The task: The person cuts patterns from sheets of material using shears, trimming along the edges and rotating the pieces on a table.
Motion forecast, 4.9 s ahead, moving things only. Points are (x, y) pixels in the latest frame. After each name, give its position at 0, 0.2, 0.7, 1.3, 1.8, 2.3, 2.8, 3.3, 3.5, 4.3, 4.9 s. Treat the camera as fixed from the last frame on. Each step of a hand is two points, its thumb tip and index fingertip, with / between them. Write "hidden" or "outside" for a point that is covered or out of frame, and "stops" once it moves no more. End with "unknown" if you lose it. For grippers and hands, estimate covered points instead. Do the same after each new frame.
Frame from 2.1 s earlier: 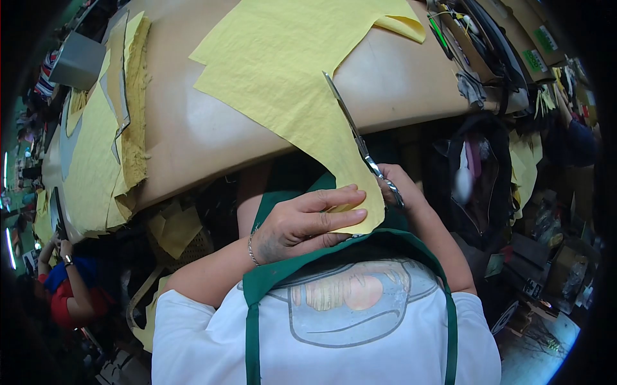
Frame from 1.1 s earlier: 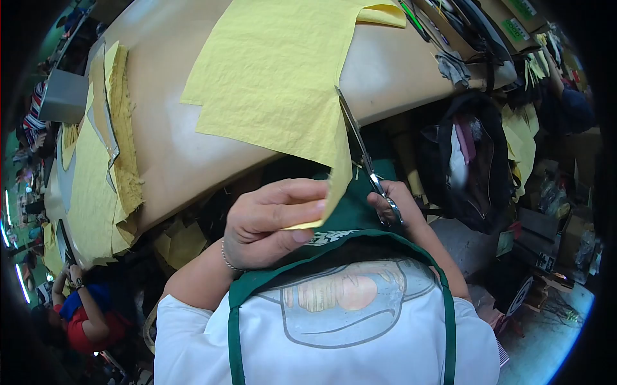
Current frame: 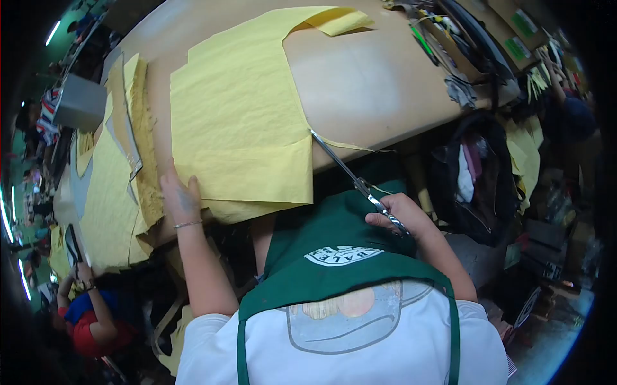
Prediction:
large metal shears: (360, 184) (354, 185) (355, 185) (344, 160) (343, 157) (359, 162) (368, 164) (366, 155) (368, 159) (377, 165) (371, 163)
yellow fabric pattern piece: (241, 111) (230, 121) (230, 127) (233, 124) (231, 126) (245, 114) (259, 108) (264, 111) (267, 113) (268, 116) (270, 118)
left hand: (194, 174)/(170, 155) (242, 170)/(224, 148) (314, 155)/(303, 150) (311, 151)/(308, 149) (310, 151)/(307, 150) (314, 134)/(316, 134) (324, 123)/(329, 125) (333, 140)/(338, 138) (336, 144)/(341, 141) (342, 148)/(345, 146) (347, 154)/(350, 151)
right hand: (365, 220)/(384, 221) (359, 221)/(378, 224) (363, 219)/(378, 224) (366, 179)/(380, 190) (362, 179)/(377, 188) (366, 196)/(383, 201) (371, 197)/(387, 206) (377, 184)/(379, 198) (380, 187)/(381, 202) (388, 199)/(390, 209) (377, 196)/(383, 207)

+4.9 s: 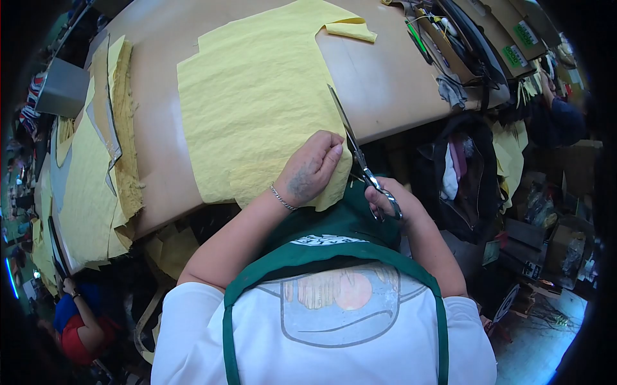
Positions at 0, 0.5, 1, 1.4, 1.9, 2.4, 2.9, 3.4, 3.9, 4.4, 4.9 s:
large metal shears: (360, 157) (361, 158) (362, 160) (357, 145) (360, 152) (358, 145) (361, 147) (362, 145) (324, 166) (307, 183) (304, 179)
yellow fabric pattern piece: (258, 106) (260, 107) (260, 109) (262, 113) (264, 112) (269, 119) (271, 122) (271, 109) (231, 134) (202, 145) (203, 157)
left hand: (337, 147)/(340, 144) (337, 150)/(340, 146) (336, 151)/(339, 147) (338, 163)/(337, 165) (337, 163)/(337, 167) (339, 178)/(339, 180) (337, 185)/(338, 188) (294, 111)/(290, 89) (248, 180)/(224, 147) (247, 189)/(245, 148) (248, 190)/(263, 161)
right hand: (367, 191)/(369, 201) (362, 191)/(370, 203) (360, 192)/(371, 204) (358, 175)/(367, 191) (356, 183)/(370, 198) (358, 172)/(364, 189) (355, 176)/(369, 192) (356, 170)/(369, 191) (326, 200)/(349, 206) (311, 218)/(334, 218) (317, 207)/(334, 216)

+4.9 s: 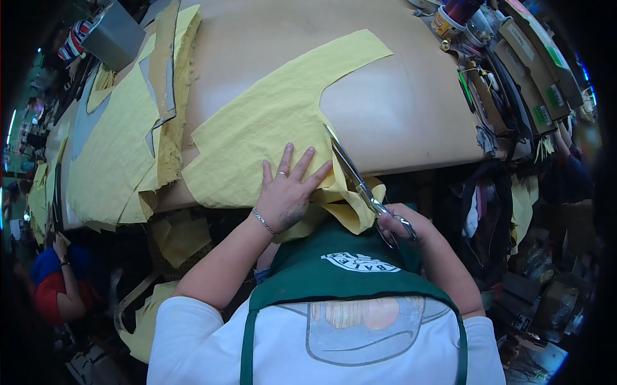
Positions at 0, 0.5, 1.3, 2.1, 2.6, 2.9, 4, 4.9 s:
large metal shears: (364, 190) (359, 177) (364, 180) (360, 178) (366, 181) (367, 174) (376, 159) (392, 178)
yellow fabric pattern piece: (268, 144) (271, 150) (271, 149) (282, 161) (292, 158) (305, 154) (340, 158) (346, 155)
left hand: (305, 189)/(329, 164) (307, 197)/(329, 175) (305, 198)/(327, 177) (327, 211)/(343, 187) (336, 210)/(351, 185) (351, 205)/(362, 181) (373, 208)/(385, 190) (350, 182)/(368, 152)
right hand: (376, 217)/(381, 230) (369, 207)/(379, 218) (369, 212)/(387, 219) (370, 207)/(374, 218) (372, 215)/(377, 223) (373, 219)/(380, 227) (386, 210)/(384, 219) (388, 203)/(387, 218)

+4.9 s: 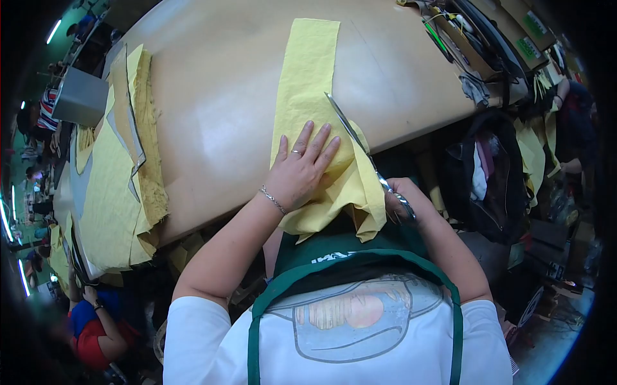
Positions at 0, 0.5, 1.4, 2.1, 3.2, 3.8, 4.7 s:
large metal shears: (370, 160) (362, 146) (369, 156) (364, 138) (376, 147) (373, 141) (384, 167)
yellow fabric pattern piece: (313, 149) (315, 151) (319, 156) (336, 148) (348, 160) (349, 162) (348, 178)
left hand: (326, 176)/(336, 139) (327, 180)/(337, 148) (338, 185)/(345, 158) (358, 184)/(364, 159) (374, 205)/(380, 179) (375, 207)/(383, 180) (376, 226)/(382, 197)
right hand: (369, 190)/(377, 203) (382, 194)/(380, 209) (381, 193)/(376, 200) (380, 209)/(387, 214) (381, 208)/(386, 208) (386, 211)/(389, 215) (384, 204)/(384, 206)

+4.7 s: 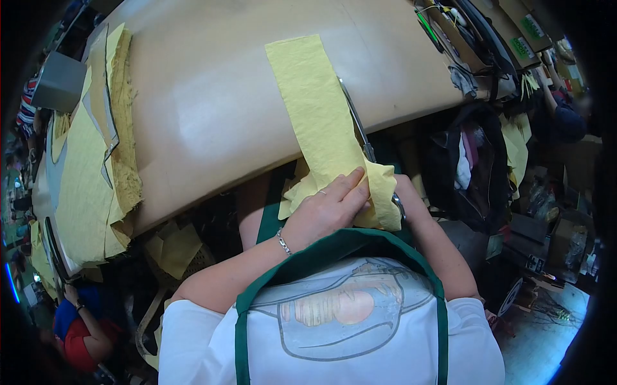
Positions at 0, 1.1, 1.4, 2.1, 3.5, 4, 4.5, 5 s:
large metal shears: (369, 151) (370, 139) (370, 141) (356, 143) (376, 167) (380, 169) (376, 159) (369, 140)
yellow fabric pattern piece: (335, 159) (339, 167) (338, 168) (246, 170) hidden (271, 157) hidden hidden
left hand: (364, 210)/(371, 180) (373, 219)/(376, 188) (372, 221)/(376, 189) (203, 200)/(205, 194) unknown
right hand: (368, 189)/(368, 191) (363, 165)/(374, 183) (364, 166)/(370, 183) (359, 181)/(382, 185) (384, 207)/(392, 212) (384, 209)/(398, 215) (376, 195)/(393, 207) (372, 175)/(388, 189)

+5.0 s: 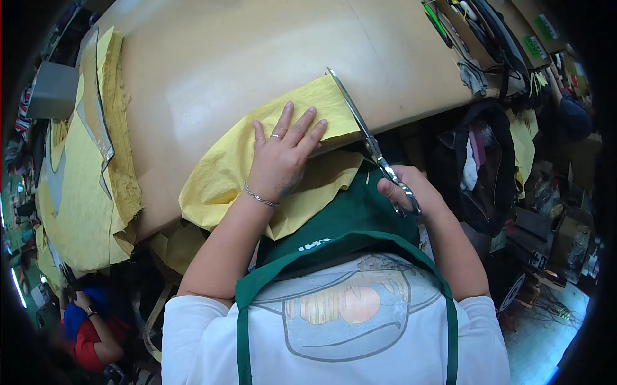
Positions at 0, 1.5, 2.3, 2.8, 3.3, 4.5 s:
large metal shears: (372, 146) (378, 27) (378, 29) (378, 29) (384, 27) (389, 24)
yellow fabric pattern piece: hidden (227, 90) (211, 91) (167, 10) (101, 225) (196, 341)
right hand: (375, 186)/(391, 196) (368, 61)/(396, 53) (370, 60)/(397, 51) (370, 60)/(397, 50) (376, 54)/(403, 47) (379, 51)/(406, 50)

